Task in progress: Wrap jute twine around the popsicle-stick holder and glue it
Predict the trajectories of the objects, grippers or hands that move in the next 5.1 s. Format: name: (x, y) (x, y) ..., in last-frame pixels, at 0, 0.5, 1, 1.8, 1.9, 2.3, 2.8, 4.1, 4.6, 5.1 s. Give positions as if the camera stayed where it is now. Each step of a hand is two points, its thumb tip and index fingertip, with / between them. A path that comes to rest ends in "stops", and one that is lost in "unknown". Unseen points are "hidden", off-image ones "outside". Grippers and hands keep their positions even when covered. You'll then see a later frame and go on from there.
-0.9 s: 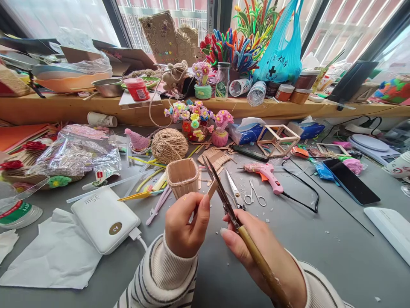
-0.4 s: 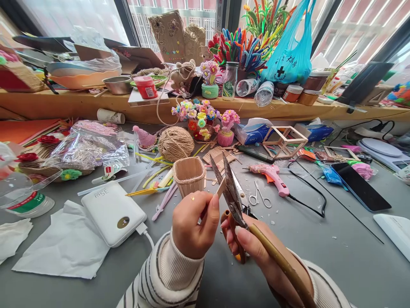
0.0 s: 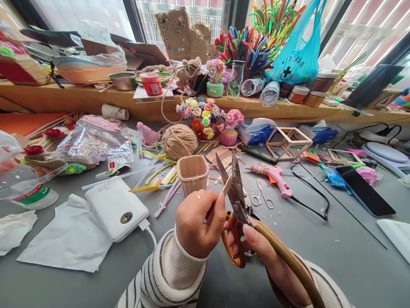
large bronze-handled scissors: (245, 221) (245, 222) (245, 223) (242, 224) (242, 224) (242, 225) (243, 225) (245, 203) (238, 207) (236, 206)
wooden popsicle stick: (227, 187) (228, 187) (228, 188) (225, 186) (224, 186) (227, 186) (226, 185) (229, 171) (223, 170) (219, 173)
left hand: (219, 198)/(221, 212) (220, 200)/(222, 214) (220, 201)/(221, 221) (218, 199)/(220, 222) (218, 198)/(218, 223) (220, 198)/(220, 223) (220, 199)/(220, 220) (226, 179)/(227, 192) (219, 178)/(217, 199) (213, 180)/(213, 200)
right hand: (242, 227)/(242, 249) (238, 224)/(233, 241) (234, 236)/(228, 233) (253, 271)/(219, 209) (252, 271)/(219, 210) (233, 248)/(220, 223) (228, 232)/(231, 234) (230, 205)/(231, 210) (227, 238)/(223, 201) (226, 222)/(226, 218)

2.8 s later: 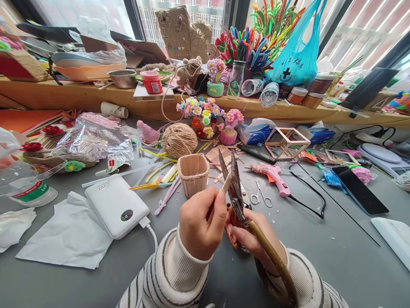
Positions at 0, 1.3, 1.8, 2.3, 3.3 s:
large bronze-handled scissors: (243, 222) (245, 201) (238, 204) (236, 203) (252, 189)
wooden popsicle stick: (227, 183) (230, 169) (224, 168) (220, 171) (242, 207)
left hand: (221, 196)/(221, 217) (227, 177)/(227, 190) (220, 176)/(218, 196) (214, 178)/(213, 197) (239, 222)/(244, 244)
right hand: (228, 228)/(232, 231) (230, 203)/(231, 208) (227, 234)/(223, 199) (226, 219)/(226, 215) (240, 191)/(238, 183)

